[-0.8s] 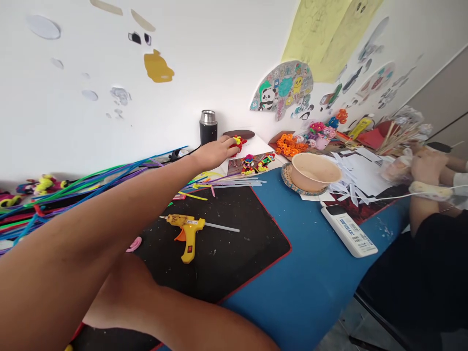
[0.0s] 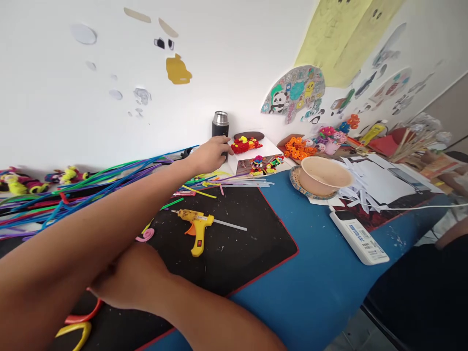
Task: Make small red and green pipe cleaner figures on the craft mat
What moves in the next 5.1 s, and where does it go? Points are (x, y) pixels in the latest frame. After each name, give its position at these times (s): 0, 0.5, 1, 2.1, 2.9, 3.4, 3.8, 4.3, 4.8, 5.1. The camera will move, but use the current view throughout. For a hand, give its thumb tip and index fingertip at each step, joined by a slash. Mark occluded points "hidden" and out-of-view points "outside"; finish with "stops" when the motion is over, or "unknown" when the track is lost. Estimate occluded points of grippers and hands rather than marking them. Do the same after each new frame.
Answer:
small red and green pipe cleaner figure: hidden (91, 238) (92, 228) (69, 234) (72, 237) (80, 232) (80, 232) (80, 230) (75, 233) (76, 235)
left hand: (224, 156)/(232, 155) (57, 179)/(74, 164) (105, 214)/(119, 215) (96, 227)/(117, 223) (102, 232)/(121, 226) (108, 222)/(129, 209) (114, 221)/(128, 216) (113, 221)/(126, 221) (110, 223)/(124, 220) (100, 222)/(125, 214)
right hand: (84, 284)/(97, 282) (96, 246)/(104, 247) (112, 225)/(126, 230) (108, 226)/(125, 242) (106, 226)/(124, 241) (112, 223)/(132, 235) (110, 226)/(128, 235) (110, 227)/(129, 234) (108, 227)/(129, 233) (109, 224)/(133, 237)

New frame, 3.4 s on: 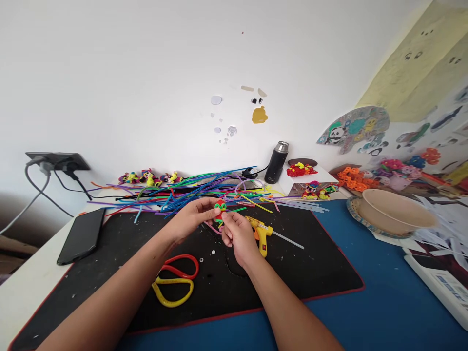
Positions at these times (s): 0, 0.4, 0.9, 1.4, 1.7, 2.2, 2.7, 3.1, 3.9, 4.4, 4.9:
small red and green pipe cleaner figure: (220, 211) (220, 210) (220, 209) (219, 210) (220, 211) (218, 212) (217, 211) (217, 211) (195, 238) stops
left hand: (223, 209)/(224, 204) (227, 209)/(224, 209) (226, 209)/(223, 213) (225, 210)/(223, 211) (220, 208)/(223, 207) (217, 205)/(219, 209) (220, 217)/(222, 206) (220, 213)/(221, 206) (200, 242)/(200, 235) (198, 235)/(198, 228) (215, 202)/(211, 201)
right hand: (224, 211)/(226, 223) (221, 213)/(223, 223) (222, 213)/(224, 222) (221, 213)/(224, 221) (223, 211)/(227, 225) (223, 211)/(227, 225) (224, 211)/(226, 225) (221, 214)/(221, 223) (222, 213)/(218, 221) (212, 222)/(208, 231) (208, 226)/(205, 236)

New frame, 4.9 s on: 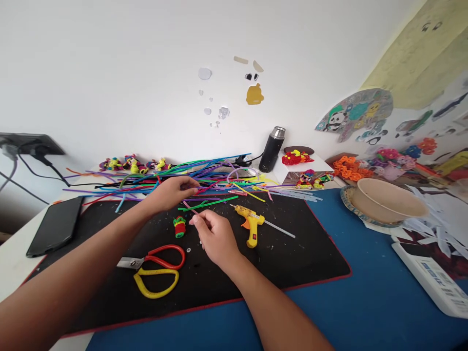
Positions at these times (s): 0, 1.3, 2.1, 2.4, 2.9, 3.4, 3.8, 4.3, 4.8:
black pipe cleaner: hidden (242, 160) (163, 161) (155, 189) (145, 221) (137, 205) (118, 203) (110, 202) (93, 201)
left hand: (203, 190)/(199, 190) (264, 138)/(262, 142) (180, 122)/(188, 125) (202, 184)/(210, 178) (203, 204)/(215, 193) (200, 197)/(200, 204) (189, 184)/(190, 191) (181, 182)/(187, 189) (172, 178)/(178, 184)
right hand: (194, 216)/(191, 226) (180, 238)/(184, 243) (185, 231)/(185, 236) (201, 211)/(197, 218) (214, 200)/(212, 207) (212, 202)/(209, 210) (224, 225)/(224, 232) (245, 239)/(247, 230) (259, 231)/(262, 226)

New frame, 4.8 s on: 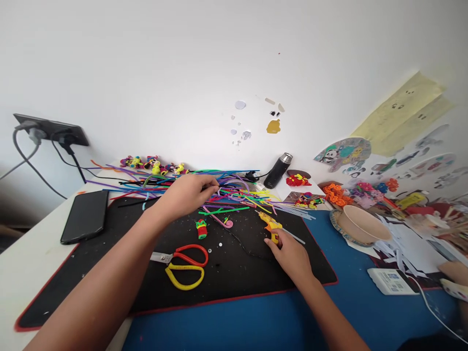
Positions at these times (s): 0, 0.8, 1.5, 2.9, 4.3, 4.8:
scissors with red and yellow handles: (176, 261) (176, 263) (198, 243) (249, 208) (254, 206) (253, 207)
black pipe cleaner: (155, 199) hidden hidden (181, 224) (180, 252) (157, 202)
left hand: (217, 187)/(216, 193) (217, 189)/(216, 194) (219, 179)/(219, 183) (217, 235)/(216, 236) (209, 260)/(210, 264) (167, 202)/(162, 208)
right hand: (269, 239)/(271, 235) (194, 271)/(193, 265) (201, 258)/(201, 248) (249, 202)/(246, 213) (258, 198)/(252, 211) (256, 199)/(250, 212)

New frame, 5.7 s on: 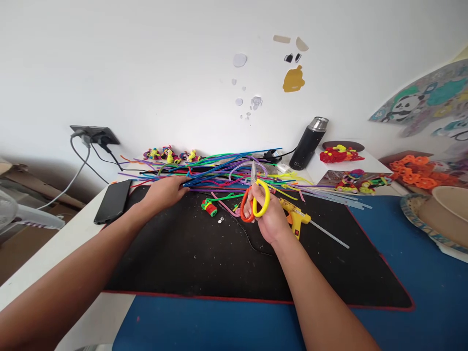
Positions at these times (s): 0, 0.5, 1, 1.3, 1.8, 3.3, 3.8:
black pipe cleaner: hidden hidden hidden hidden hidden (185, 196) (170, 201)
left hand: (188, 188)/(189, 181) (188, 183)/(184, 184) (188, 190)/(188, 190) (191, 192)/(191, 194) (188, 193)/(184, 193) (179, 198)/(177, 200) (193, 167)/(191, 169)
right hand: (254, 184)/(252, 200) (249, 185)/(249, 200) (249, 186)/(247, 201) (248, 186)/(246, 201) (247, 185)/(245, 203) (242, 188)/(243, 206) (244, 188)/(244, 205)

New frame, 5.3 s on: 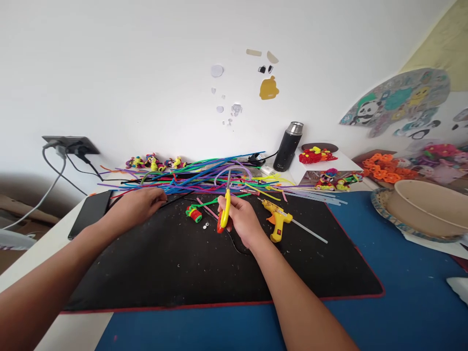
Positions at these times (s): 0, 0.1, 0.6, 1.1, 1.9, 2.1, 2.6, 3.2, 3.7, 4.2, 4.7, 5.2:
scissors with red and yellow handles: (226, 203) (228, 203) (224, 204) (223, 204) (226, 201) (223, 205) (222, 203) (232, 198) (234, 196) (240, 195) stops
black pipe cleaner: (171, 201) (173, 200) (174, 202) (197, 154) (215, 192) (215, 192) (215, 191) (215, 191) hidden hidden hidden (226, 195)
left hand: (163, 203)/(162, 205) (164, 204)/(163, 207) (163, 212)/(163, 217) (191, 160)/(189, 164) (217, 187)/(213, 188) (224, 195)/(220, 193) (218, 189)/(215, 192) (215, 181)/(208, 176) (227, 195)/(218, 195) (227, 204)/(225, 204) (225, 198)/(223, 202) (227, 195)/(221, 200)
right hand: (218, 196)/(220, 212) (218, 195)/(220, 211) (213, 198)/(218, 214) (212, 199)/(218, 215) (215, 199)/(218, 210) (208, 206)/(211, 212) (212, 203)/(219, 205) (224, 192)/(224, 202) (223, 194)/(224, 200) (225, 192)/(230, 199) (225, 192)/(231, 200) (229, 189)/(232, 198)

